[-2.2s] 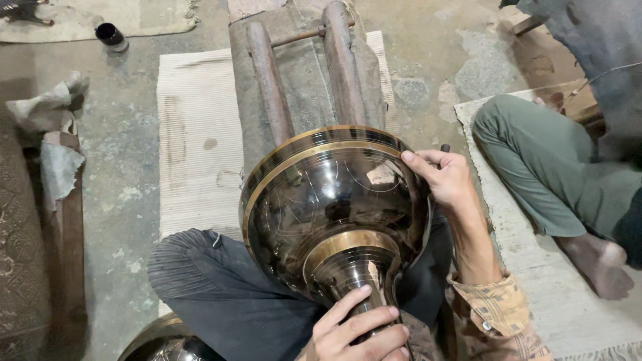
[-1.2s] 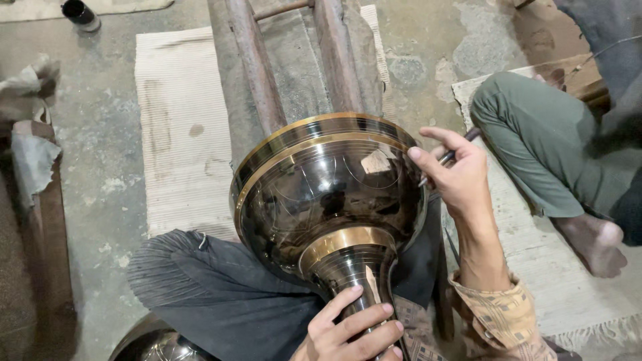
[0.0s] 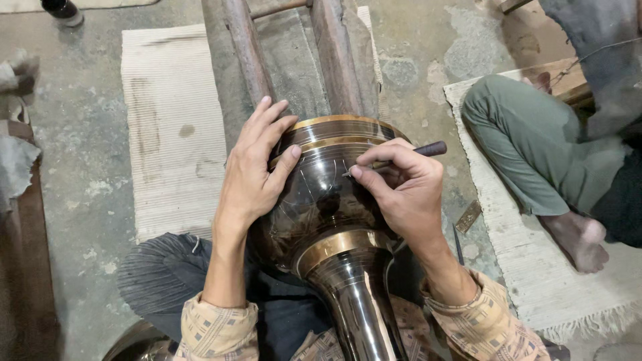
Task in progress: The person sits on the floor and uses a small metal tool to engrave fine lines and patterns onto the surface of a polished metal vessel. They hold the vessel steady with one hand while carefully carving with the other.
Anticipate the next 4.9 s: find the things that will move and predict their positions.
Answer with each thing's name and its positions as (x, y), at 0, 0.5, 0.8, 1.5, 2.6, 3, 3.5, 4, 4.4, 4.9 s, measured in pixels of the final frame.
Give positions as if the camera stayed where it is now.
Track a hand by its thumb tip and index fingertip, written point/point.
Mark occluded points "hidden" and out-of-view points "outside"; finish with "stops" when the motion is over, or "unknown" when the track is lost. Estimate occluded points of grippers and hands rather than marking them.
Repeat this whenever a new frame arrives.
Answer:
engraving tool with dark handle: (396, 160) (398, 163) (398, 164) (397, 164) (401, 178) (402, 184) (403, 188) (402, 188) (403, 197) (404, 207)
left hand: (298, 147)/(291, 120) (297, 149)/(293, 123) (297, 149)/(293, 123) (297, 151)/(310, 133) stops
right hand: (355, 170)/(358, 160) (357, 168)/(362, 167) (356, 171)/(362, 171) (356, 170)/(362, 172) (360, 185)/(369, 192) (362, 191)/(370, 198) (361, 192)/(370, 201) (360, 189)/(370, 196) (361, 198)/(370, 208) (363, 210)/(370, 218)

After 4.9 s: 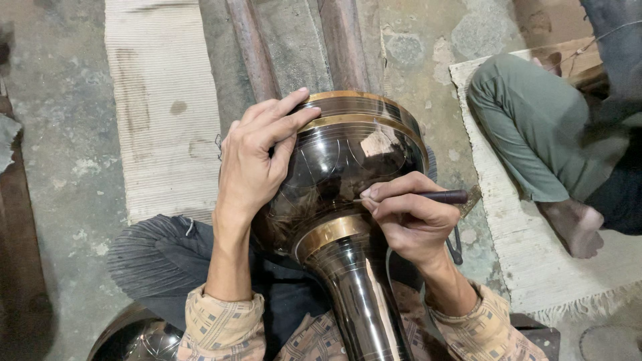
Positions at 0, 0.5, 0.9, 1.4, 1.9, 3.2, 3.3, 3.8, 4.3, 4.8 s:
dark polished metal vase with brass bands: (337, 205) (330, 207) (326, 209) (324, 209) (326, 209) (332, 206) (332, 207) (334, 207) stops
engraving tool with dark handle: (412, 199) (391, 166) (368, 151) (368, 154) (370, 156) (383, 165) (388, 166) (394, 171) (397, 175) (433, 187)
right hand: (368, 199)/(375, 209) (348, 184)/(354, 189) (330, 175)/(330, 176) (333, 179)/(329, 182) (344, 181)/(337, 187) (356, 197)/(356, 201) (356, 198)/(358, 204) (365, 202)/(367, 206) (370, 204)/(373, 208) (395, 181)/(406, 187)

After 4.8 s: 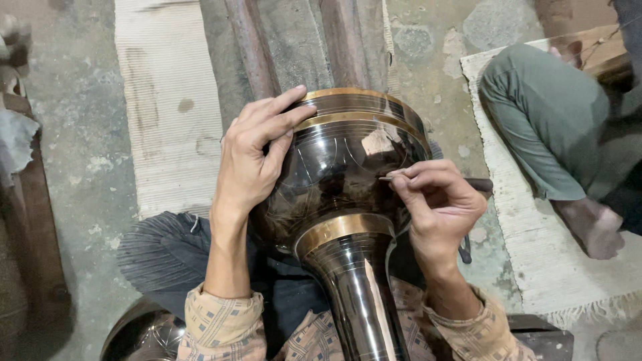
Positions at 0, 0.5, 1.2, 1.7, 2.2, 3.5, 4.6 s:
engraving tool with dark handle: (436, 183) (434, 182) (433, 187) (431, 191) (429, 191) (415, 203) (408, 208)
right hand: (398, 176)/(408, 183) (394, 173)/(404, 179) (395, 174)/(402, 184) (392, 178)/(399, 189) (392, 176)/(398, 186) (371, 192)/(380, 205) (364, 200)/(371, 209)

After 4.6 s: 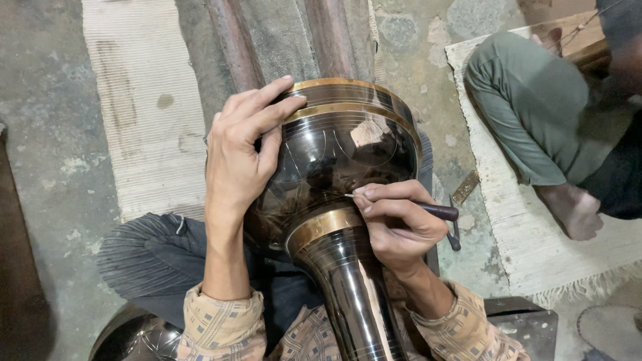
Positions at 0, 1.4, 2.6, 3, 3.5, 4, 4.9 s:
dark polished metal vase with brass bands: (331, 197) (316, 204) (320, 204) (323, 203) (326, 202) (327, 202) (334, 201)
engraving tool with dark handle: (403, 205) (360, 143) (366, 146) (373, 150) (383, 155) (389, 159) (424, 183)
right hand: (357, 198)/(365, 208) (325, 168)/(324, 176) (343, 175)/(334, 185) (349, 179)/(346, 189) (359, 184)/(355, 192) (363, 187)/(362, 197) (384, 175)/(393, 184)

